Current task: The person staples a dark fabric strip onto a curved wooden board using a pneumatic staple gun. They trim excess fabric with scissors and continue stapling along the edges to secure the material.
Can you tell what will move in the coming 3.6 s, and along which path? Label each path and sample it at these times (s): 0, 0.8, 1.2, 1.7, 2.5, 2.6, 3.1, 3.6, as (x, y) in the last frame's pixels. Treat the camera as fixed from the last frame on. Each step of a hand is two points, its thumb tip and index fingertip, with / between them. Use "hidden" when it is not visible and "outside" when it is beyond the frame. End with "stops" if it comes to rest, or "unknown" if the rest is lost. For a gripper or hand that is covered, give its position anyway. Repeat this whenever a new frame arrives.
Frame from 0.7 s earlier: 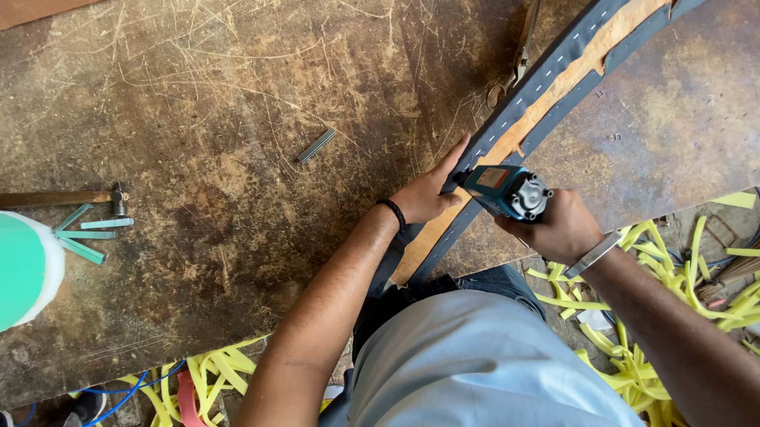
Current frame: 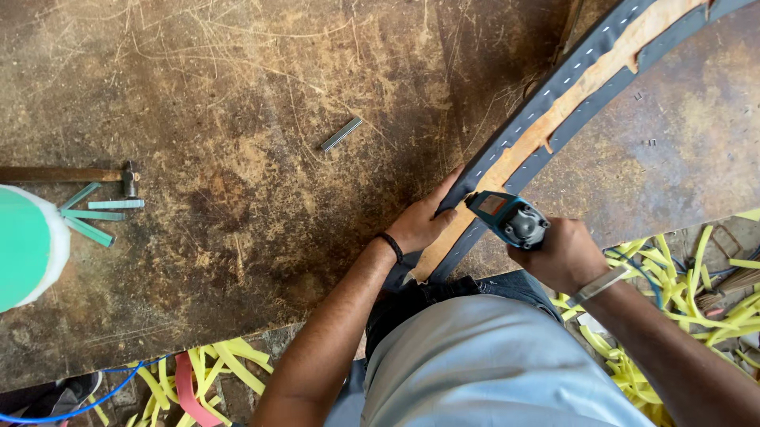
teal pneumatic staple gun: (511, 219) (491, 231) (480, 249) (456, 256) (435, 271) (435, 271) (537, 225) (603, 176)
curved wooden board edged with dark fabric: (570, 97) (560, 95) (550, 113) (538, 113) (532, 105) (529, 105) (532, 90) (535, 93)
left hand: (457, 216)/(459, 169) (423, 213)/(428, 202) (425, 235)/(426, 199) (427, 258)/(422, 200) (395, 279)/(399, 230) (395, 277)/(399, 230) (393, 274)/(397, 232) (366, 288)/(368, 258)
right hand: (518, 253)/(535, 252) (490, 261)/(507, 256) (481, 271)/(493, 263) (467, 280)/(473, 262) (449, 293)/(445, 269) (450, 293)/(442, 267) (533, 257)/(547, 234) (580, 201)/(594, 169)

